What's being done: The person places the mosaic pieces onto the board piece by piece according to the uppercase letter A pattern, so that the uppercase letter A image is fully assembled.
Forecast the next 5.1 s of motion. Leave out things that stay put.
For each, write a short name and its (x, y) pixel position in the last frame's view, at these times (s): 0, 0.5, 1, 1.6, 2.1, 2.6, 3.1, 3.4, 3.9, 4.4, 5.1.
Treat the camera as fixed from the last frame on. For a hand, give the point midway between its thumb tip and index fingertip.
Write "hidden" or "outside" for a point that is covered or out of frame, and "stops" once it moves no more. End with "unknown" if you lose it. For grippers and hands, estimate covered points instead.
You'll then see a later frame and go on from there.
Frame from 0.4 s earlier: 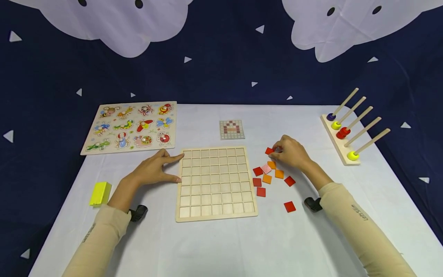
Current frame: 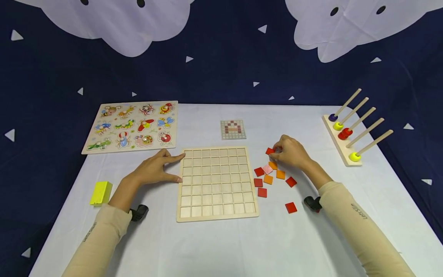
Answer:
red square mosaic tile: (270, 152) (262, 150) (250, 147) (234, 147) (223, 150) (218, 153) stops
right hand: (273, 154) (266, 152) (252, 150) (237, 149) (226, 151) (219, 153) (217, 153) (216, 155) (229, 149) (260, 150) (282, 158)

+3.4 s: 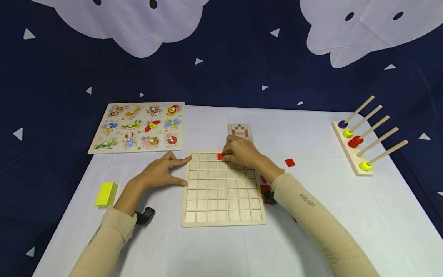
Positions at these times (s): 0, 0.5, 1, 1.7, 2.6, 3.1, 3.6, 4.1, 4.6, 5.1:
red square mosaic tile: (290, 162) (290, 162) (290, 162) (291, 161) (290, 161) (277, 157) (258, 155) (241, 157) (228, 158) (218, 162)
right hand: (223, 158) (236, 153) (268, 155) (290, 163) (292, 164) (278, 160) (259, 157) (241, 158) (229, 161) (218, 164)

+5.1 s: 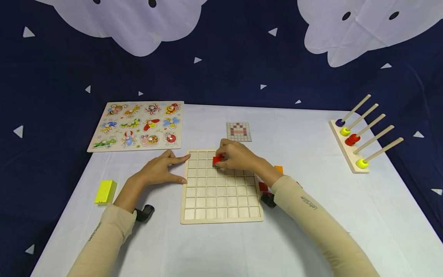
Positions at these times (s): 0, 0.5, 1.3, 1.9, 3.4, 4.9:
red square mosaic tile: (273, 173) (273, 173) (273, 173) (273, 173) (273, 174) (226, 163)
right hand: (216, 162) (211, 163) (211, 164) (238, 159) (274, 175) (226, 165)

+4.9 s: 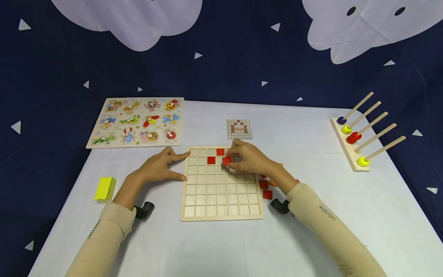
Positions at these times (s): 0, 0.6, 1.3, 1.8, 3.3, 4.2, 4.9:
red square mosaic tile: (226, 161) (208, 167) (202, 168) stops
red square mosaic tile: (264, 176) (264, 176) (264, 176) (264, 176) (264, 176) (263, 173) (254, 168)
right hand: (227, 163) (209, 169) (202, 170) (202, 172) (261, 172) (264, 175) (254, 170)

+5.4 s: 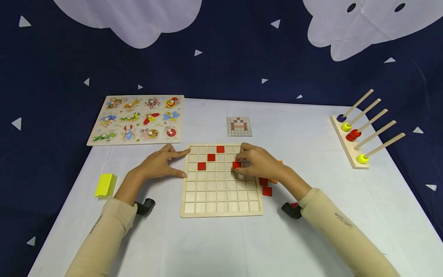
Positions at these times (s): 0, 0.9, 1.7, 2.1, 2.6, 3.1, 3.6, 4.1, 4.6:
red square mosaic tile: (237, 165) (210, 171) (202, 174) stops
right hand: (236, 168) (209, 173) (201, 177) (201, 178) (208, 174) (234, 172) (256, 177) (265, 182) (266, 184)

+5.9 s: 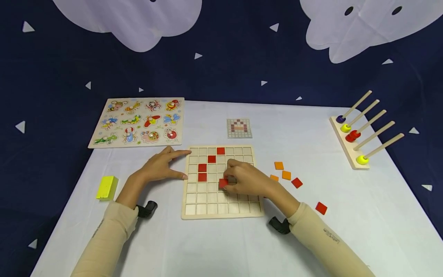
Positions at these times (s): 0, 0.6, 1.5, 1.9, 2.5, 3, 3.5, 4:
red square mosaic tile: (223, 184) (208, 183) (202, 186) stops
right hand: (225, 186) (210, 186) (206, 190) (205, 191) (226, 180) (252, 185) (267, 197) (267, 198)

